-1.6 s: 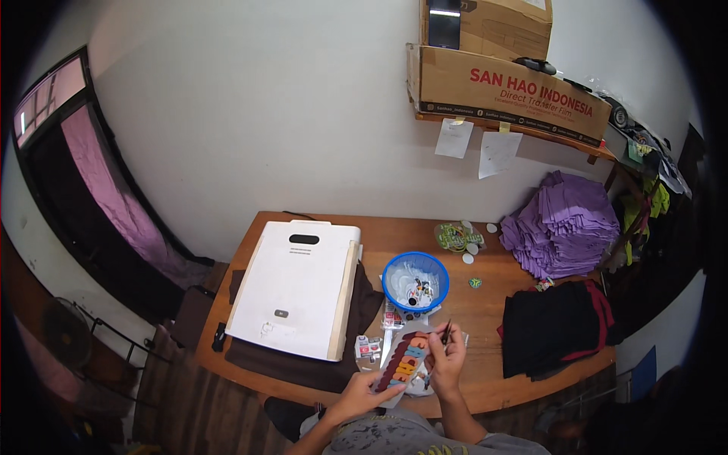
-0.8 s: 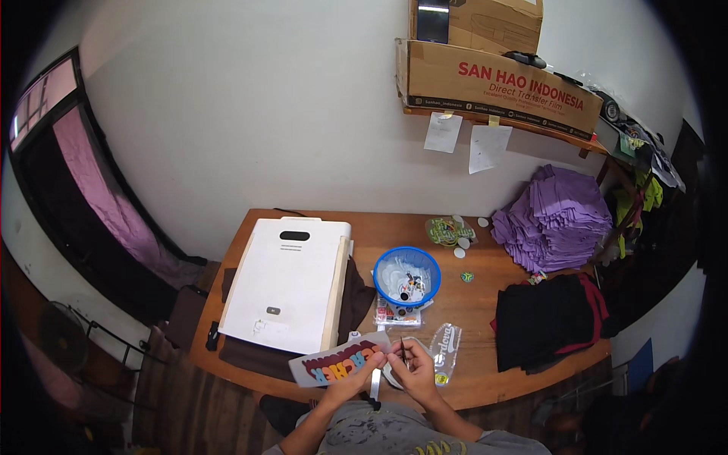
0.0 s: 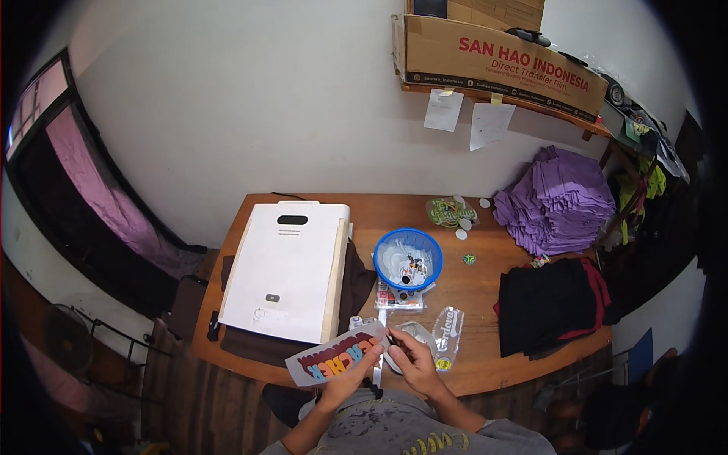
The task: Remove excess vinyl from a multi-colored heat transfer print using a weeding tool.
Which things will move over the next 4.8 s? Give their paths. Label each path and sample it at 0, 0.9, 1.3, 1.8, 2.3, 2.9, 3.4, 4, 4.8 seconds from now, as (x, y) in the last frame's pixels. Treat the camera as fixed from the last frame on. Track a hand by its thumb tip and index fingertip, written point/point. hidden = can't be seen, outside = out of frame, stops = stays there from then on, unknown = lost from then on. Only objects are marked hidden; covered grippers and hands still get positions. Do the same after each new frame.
left hand: (373, 351)/(373, 345) (373, 353)/(375, 349) (374, 352)/(375, 345) (372, 352)/(374, 348) (374, 354)/(374, 349) (376, 355)/(375, 350) (377, 356)/(376, 351) (377, 356)/(375, 354) (382, 357)/(382, 356)

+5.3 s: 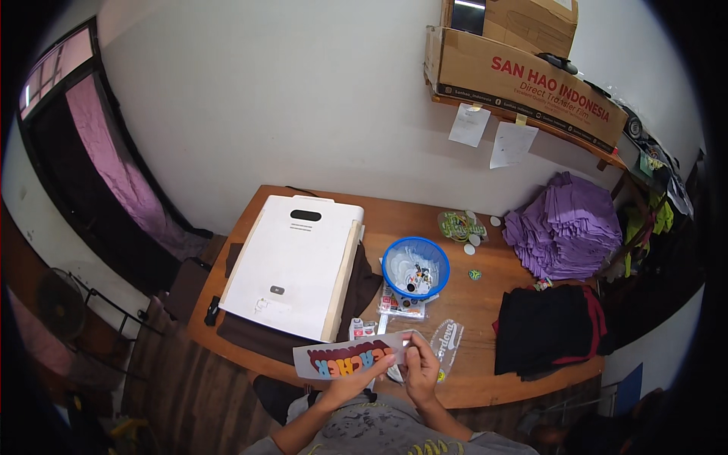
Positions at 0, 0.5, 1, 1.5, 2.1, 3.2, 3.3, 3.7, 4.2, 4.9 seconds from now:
small black-bladed thread snips: hidden (442, 331) (432, 328) (422, 339) (403, 351) (399, 348) (398, 350) (407, 344) (395, 348) (402, 355)
left hand: (385, 360)/(385, 357) (381, 355)/(381, 350) (380, 354)/(379, 349) (380, 355)/(379, 348) (377, 360)/(375, 357) (369, 354)/(365, 337) (369, 355)/(364, 337) (370, 354)/(365, 337) (369, 357)/(365, 345) (371, 362)/(366, 346)
right hand: (407, 346)/(399, 334) (448, 323)/(420, 311) (427, 324)/(414, 326) (423, 336)/(408, 331) (394, 353)/(389, 336) (394, 345)/(392, 347) (400, 343)/(392, 347) (396, 342)/(401, 323) (386, 350)/(398, 328) (391, 357)/(392, 340)

